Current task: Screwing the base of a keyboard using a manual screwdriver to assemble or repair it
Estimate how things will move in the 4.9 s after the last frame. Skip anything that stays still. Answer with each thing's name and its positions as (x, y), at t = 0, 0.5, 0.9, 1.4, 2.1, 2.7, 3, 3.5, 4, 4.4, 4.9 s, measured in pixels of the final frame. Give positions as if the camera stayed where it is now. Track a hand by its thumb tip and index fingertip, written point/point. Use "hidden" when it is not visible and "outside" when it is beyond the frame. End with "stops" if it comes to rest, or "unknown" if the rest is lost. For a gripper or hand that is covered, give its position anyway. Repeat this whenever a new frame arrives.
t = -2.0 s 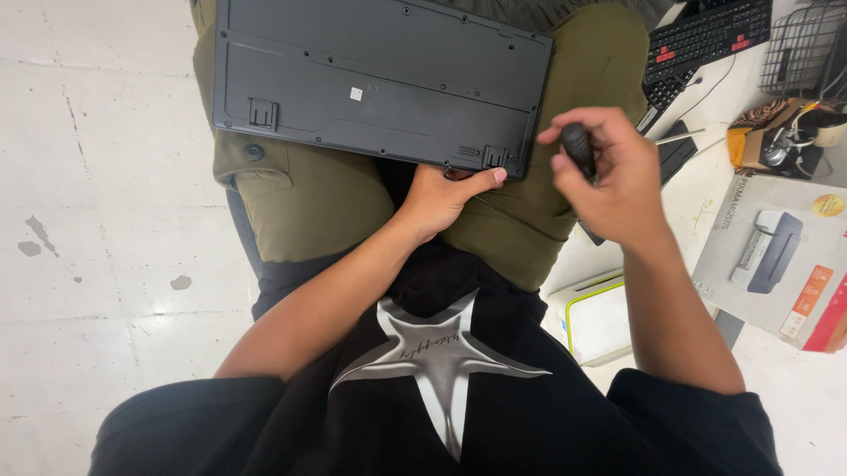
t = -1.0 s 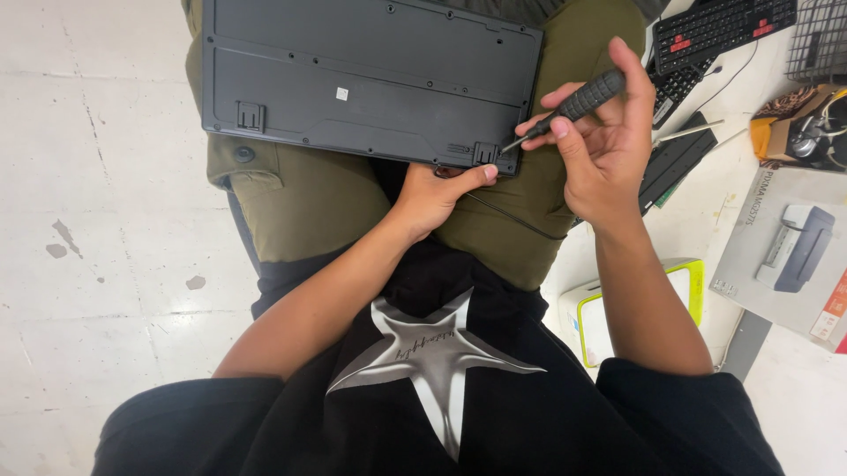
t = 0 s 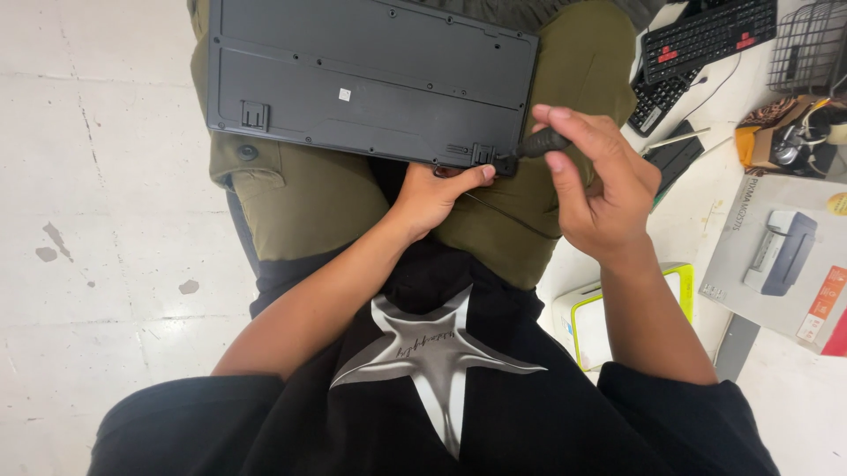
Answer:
black keyboard with plain plastic underside: (369, 81) (366, 81) (367, 83) (375, 81) (383, 86) (403, 79) (398, 67) (415, 51) outside outside (404, 0)
black-handled screwdriver: (533, 147) (535, 154) (540, 151) (550, 148) (558, 146) (577, 143) (571, 126) (558, 58) outside (548, 16) (538, 31)
left hand: (492, 169)/(484, 148) (492, 171)/(488, 164) (492, 171)/(488, 160) (493, 170)/(487, 152) (492, 166)/(486, 156) (509, 163)/(502, 162) (504, 149)/(488, 167) (515, 119)/(503, 127) (501, 53)/(490, 70) (467, 48)/(440, 77) (531, 55)/(544, 22)
right hand: (555, 146)/(556, 118) (537, 152)/(551, 136) (546, 150)/(557, 130) (527, 151)/(563, 118) (556, 147)/(564, 123) (583, 149)/(580, 117) (570, 133)/(575, 105) (555, 55)/(561, 30) outside (542, 22)/outside (537, 29)/(568, 32)

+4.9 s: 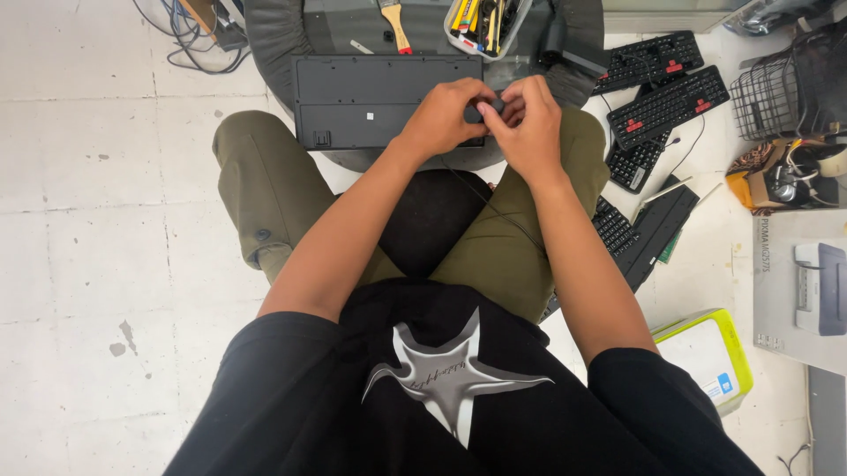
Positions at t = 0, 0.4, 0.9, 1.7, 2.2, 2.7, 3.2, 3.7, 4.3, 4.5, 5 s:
black keyboard with plain plastic underside: (389, 102) (390, 100) (386, 75) stops
black-handled screwdriver: (487, 108) (497, 106) (491, 65) (484, 67) (485, 73) (478, 77) (477, 78) (481, 80) (487, 84) (482, 83) (490, 90)
left hand: (488, 126)/(492, 103) (465, 167)/(465, 88) (459, 131)/(464, 64) (465, 125)/(468, 100) (474, 111)/(469, 105) (473, 126)/(469, 108) stops
right hand: (484, 106)/(505, 104) (497, 107)/(493, 87) (487, 66)/(487, 47) (494, 68)/(488, 51) (493, 77)/(482, 60) (488, 80)/(481, 60) (484, 80)/(476, 64) (477, 82)/(494, 75) (472, 86)/(487, 75) (482, 89)/(481, 70) (472, 95)/(499, 84)

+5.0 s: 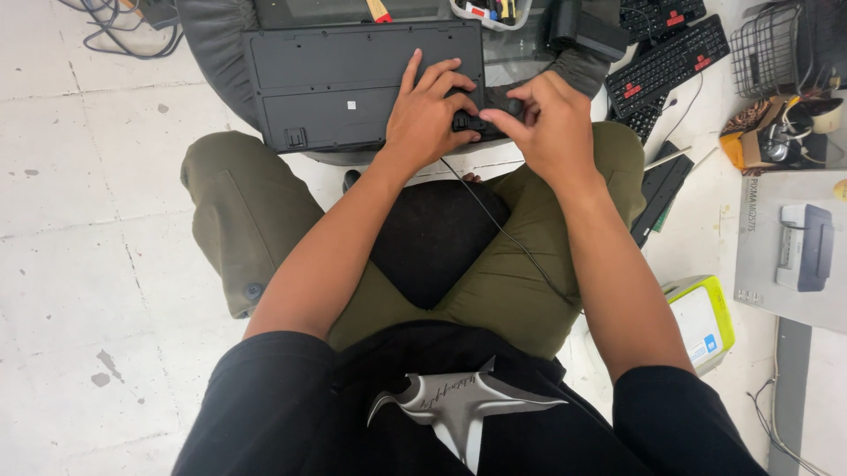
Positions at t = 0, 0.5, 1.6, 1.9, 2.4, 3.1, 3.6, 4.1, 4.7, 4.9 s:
black-handled screwdriver: (503, 108) (508, 106) outside outside outside (457, 114) (495, 79) (454, 79) (459, 72) (453, 72)
left hand: (477, 136)/(471, 115) (477, 137)/(473, 114) (475, 132)/(471, 105) (454, 137)/(450, 105) (424, 138)/(418, 93) (418, 142)/(418, 77) (429, 91)/(424, 63) (428, 93)/(420, 59) stops
right hand: (482, 115)/(513, 101) (490, 113)/(517, 100) outside outside outside (437, 119)/(431, 112) (480, 78)/(477, 74) (438, 76)/(435, 73) stops

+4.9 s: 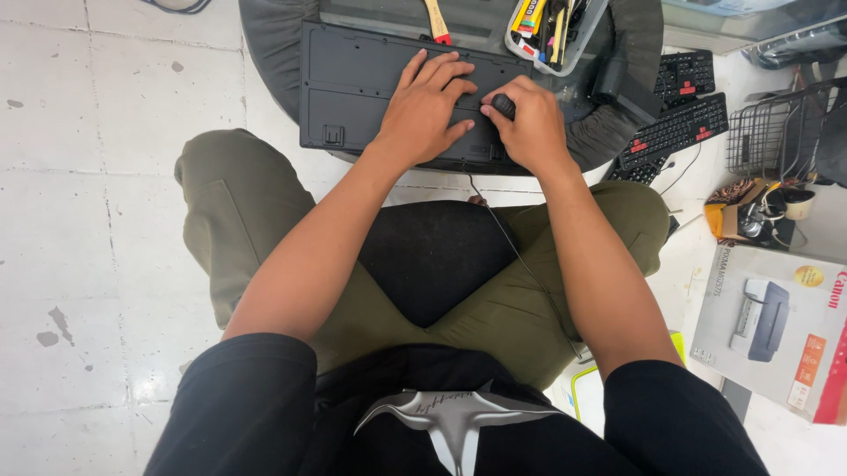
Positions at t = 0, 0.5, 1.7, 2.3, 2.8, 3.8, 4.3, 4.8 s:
black-handled screwdriver: (502, 106) (498, 107) (545, 61) (524, 68) (522, 74) (538, 70) (538, 72) (548, 64)
left hand: (471, 124)/(472, 89) (472, 123)/(472, 98) (480, 115)/(477, 102) (481, 106)/(476, 101) (481, 107)/(478, 102) (482, 106)/(478, 103) (483, 105)/(483, 102) (485, 103)/(484, 99)
right hand: (484, 107)/(487, 101) (486, 107)/(485, 102) (540, 66)/(537, 38) (525, 68)/(535, 36) (526, 78)/(536, 43) (534, 68)/(544, 44) (539, 64)/(558, 39) (551, 56)/(573, 31)

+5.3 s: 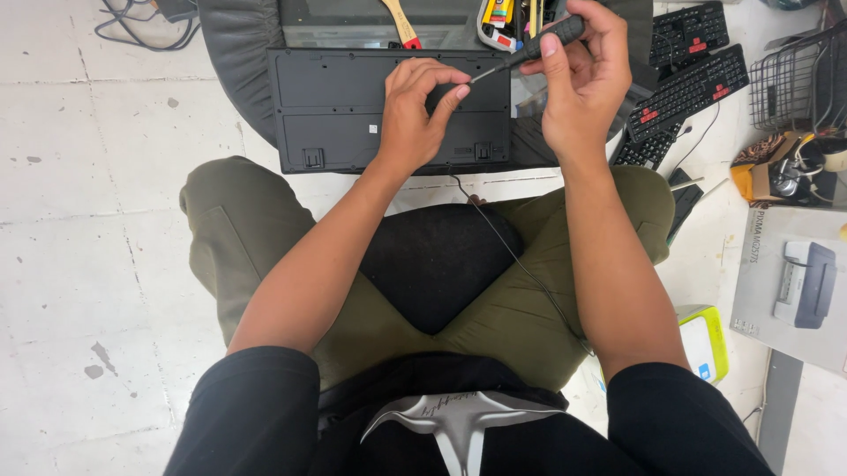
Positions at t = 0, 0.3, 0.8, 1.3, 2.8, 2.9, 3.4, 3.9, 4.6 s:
black-handled screwdriver: (532, 48) (527, 50) (519, 56) (497, 70) (487, 80) (488, 80) (487, 81) (524, 83) (547, 84)
left hand: (465, 89)/(467, 82) (466, 90)/(468, 82) (465, 94)/(469, 88) (435, 108)/(464, 96) (440, 115)/(460, 104) (440, 115)/(460, 104) (456, 114)/(458, 104) (478, 115)/(485, 107) (484, 121)/(511, 100)
right hand: (549, 36)/(570, 7) (539, 45)/(561, 10) (524, 53)/(542, 16) (499, 64)/(507, 39) (487, 75)/(494, 49) (487, 74)/(493, 48) (487, 76)/(493, 51) (524, 78)/(536, 50) (550, 76)/(564, 51)

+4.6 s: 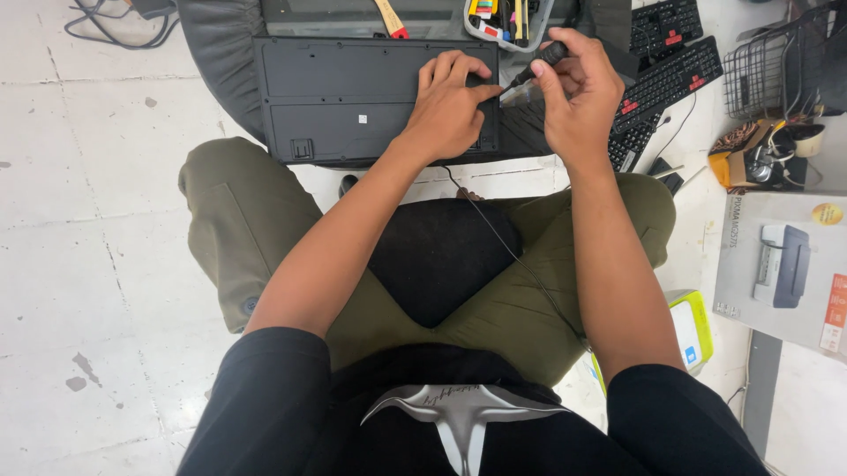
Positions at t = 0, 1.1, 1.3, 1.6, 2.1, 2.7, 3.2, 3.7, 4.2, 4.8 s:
black-handled screwdriver: (535, 67) (527, 71) (525, 74) (536, 75) (541, 76) (548, 77) stops
left hand: (473, 109)/(499, 88) (491, 113)/(495, 89) (494, 117)/(492, 91) (494, 104)/(494, 95) (501, 112)/(498, 99) stops
right hand: (538, 60)/(551, 34) (525, 69)/(534, 44) (516, 74)/(531, 53) (525, 72)/(544, 53) (531, 68)/(538, 54) (551, 75)/(554, 58) (557, 76)/(579, 52) (555, 76)/(575, 54) (552, 86)/(566, 58) (556, 80)/(573, 56)

